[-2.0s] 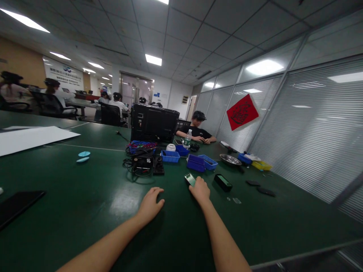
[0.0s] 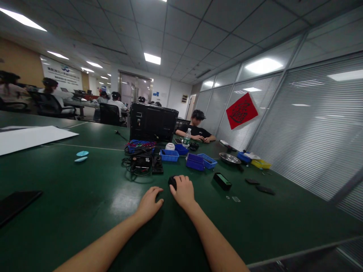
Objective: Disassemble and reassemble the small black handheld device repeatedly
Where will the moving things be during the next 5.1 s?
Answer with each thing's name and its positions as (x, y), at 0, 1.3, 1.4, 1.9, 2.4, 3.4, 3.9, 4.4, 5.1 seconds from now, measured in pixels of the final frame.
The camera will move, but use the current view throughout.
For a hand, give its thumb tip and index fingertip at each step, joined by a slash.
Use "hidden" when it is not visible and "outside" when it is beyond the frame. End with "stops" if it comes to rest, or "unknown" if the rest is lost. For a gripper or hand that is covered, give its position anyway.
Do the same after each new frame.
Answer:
black handheld device casing: (174, 184) (197, 170) (188, 170) (170, 186) (164, 192) (167, 197) stops
green circuit board with display: hidden hidden hidden (196, 182) (196, 182) (185, 180) (181, 183) (182, 184) (171, 186)
left hand: (161, 200)/(164, 191) (162, 201)/(164, 193) (162, 201)/(164, 192) (161, 200)/(163, 190) (159, 197)/(158, 184) stops
right hand: (171, 187)/(174, 180) (193, 175)/(203, 166) (187, 176)/(194, 167) (176, 182)/(171, 190) (170, 188)/(168, 188) (186, 181)/(190, 177) (183, 187)/(186, 182) (186, 191)/(188, 184) (177, 194)/(175, 186)

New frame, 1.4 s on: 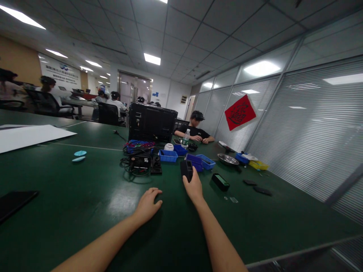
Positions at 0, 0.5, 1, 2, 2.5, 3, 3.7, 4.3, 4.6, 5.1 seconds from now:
black handheld device casing: (187, 171) (168, 187) (163, 192) (165, 197) (165, 197) (165, 197) (165, 197) (166, 197) (166, 197) (171, 187)
green circuit board with display: hidden (195, 182) (195, 182) (184, 181) (180, 183) (181, 185) (169, 187) (167, 191) (167, 193) (171, 184)
left hand: (160, 201)/(163, 193) (159, 201)/(161, 190) (157, 198)/(157, 184) stops
right hand: (185, 176)/(193, 167) (175, 182)/(170, 191) (168, 189)/(167, 188) (184, 182)/(188, 178) (181, 188)/(184, 182) (185, 191)/(186, 184) (176, 194)/(173, 186) (173, 198)/(172, 189) (173, 198)/(171, 188) (169, 189)/(175, 188)

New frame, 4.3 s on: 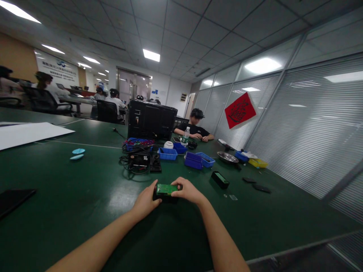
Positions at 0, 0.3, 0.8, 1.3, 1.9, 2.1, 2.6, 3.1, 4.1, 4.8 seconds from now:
black handheld device casing: (165, 195) (166, 194) (170, 185) (164, 188) (159, 188) (158, 186) (156, 184) (157, 184) (153, 184) (137, 186)
green circuit board with display: (167, 189) (166, 191) (171, 182) (164, 184) (159, 184) (158, 182) hidden hidden hidden hidden
left hand: (159, 201)/(157, 180) (158, 200)/(157, 180) (157, 195)/(156, 181) (161, 199)/(161, 182) (159, 197)/(158, 187) (158, 193)/(156, 186) (156, 190)/(153, 178) (154, 187)/(149, 175) (154, 193)/(157, 179) (138, 194)/(139, 179)
right hand: (173, 196)/(171, 186) (172, 196)/(171, 186) (169, 187)/(174, 186) (168, 187)/(168, 190) (164, 191)/(164, 193) (167, 187)/(167, 188) (168, 188)/(167, 186) (168, 188)/(167, 186) (170, 187)/(170, 185) (184, 187)/(181, 186)

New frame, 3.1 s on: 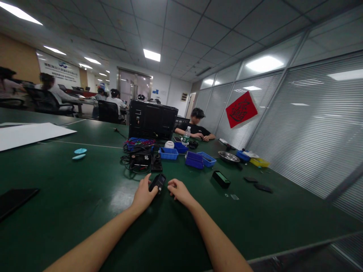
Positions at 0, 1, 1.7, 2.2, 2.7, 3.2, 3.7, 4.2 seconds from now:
black handheld device casing: (158, 184) (154, 183) (138, 186) (92, 178) (76, 174) (98, 178) (141, 185) (164, 187)
left hand: (155, 186)/(150, 175) (155, 193)/(158, 178) (139, 193)/(140, 179) (96, 183)/(93, 172) (86, 173)/(66, 168) (102, 180)/(92, 174) (145, 190)/(136, 178) (159, 187)/(160, 182)
right hand: (169, 188)/(168, 185) (171, 186)/(170, 184) (185, 187)/(182, 186) (186, 187)/(182, 186) (183, 188)/(180, 188) (182, 188)/(178, 189) (179, 190)/(175, 191) (175, 184)/(170, 184)

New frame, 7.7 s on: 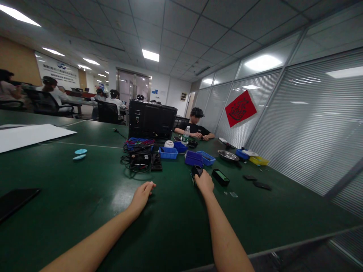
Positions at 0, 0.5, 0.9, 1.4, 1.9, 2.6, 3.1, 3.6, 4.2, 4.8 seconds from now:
black handheld device casing: (197, 172) (186, 172) (173, 190) (170, 196) (169, 195) stops
green circuit board with display: hidden hidden (196, 176) (196, 176) (195, 175) (188, 177) (184, 178) (184, 179) (172, 182) (170, 188)
left hand: (153, 183)/(156, 187) (153, 183)/(156, 187) (159, 196)/(158, 179) (163, 204)/(166, 189) (164, 201)/(165, 189) (164, 201)/(164, 189) (164, 201)/(164, 188) (161, 203)/(161, 187) stops
right hand: (197, 174)/(201, 172) (191, 168)/(188, 171) (179, 181)/(177, 184) (184, 176)/(182, 183) (195, 176)/(198, 178) (189, 177)/(192, 177) (184, 181)/(188, 176) (185, 184)/(188, 180) (179, 187)/(175, 179) (176, 195)/(172, 185)

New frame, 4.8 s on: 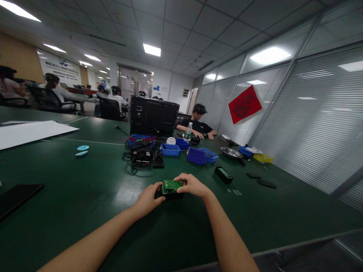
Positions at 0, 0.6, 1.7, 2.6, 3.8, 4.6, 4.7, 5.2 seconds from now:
black handheld device casing: (169, 192) (169, 191) (183, 180) (172, 180) (168, 182) (153, 180) (153, 180) (150, 178)
green circuit board with display: (172, 185) (171, 188) (184, 176) (170, 182) hidden hidden hidden hidden
left hand: (162, 198)/(163, 185) (163, 199)/(164, 185) (161, 194)/(162, 183) (161, 195)/(162, 184) (161, 192)/(162, 182) (156, 187)/(151, 171) (155, 186)/(154, 172) (151, 187)/(153, 175)
right hand: (178, 192)/(174, 182) (176, 195)/(172, 183) (183, 175)/(186, 179) (174, 185)/(178, 174) (174, 178)/(170, 177) (160, 192)/(156, 187) (160, 193)/(155, 189) (167, 189)/(164, 187)

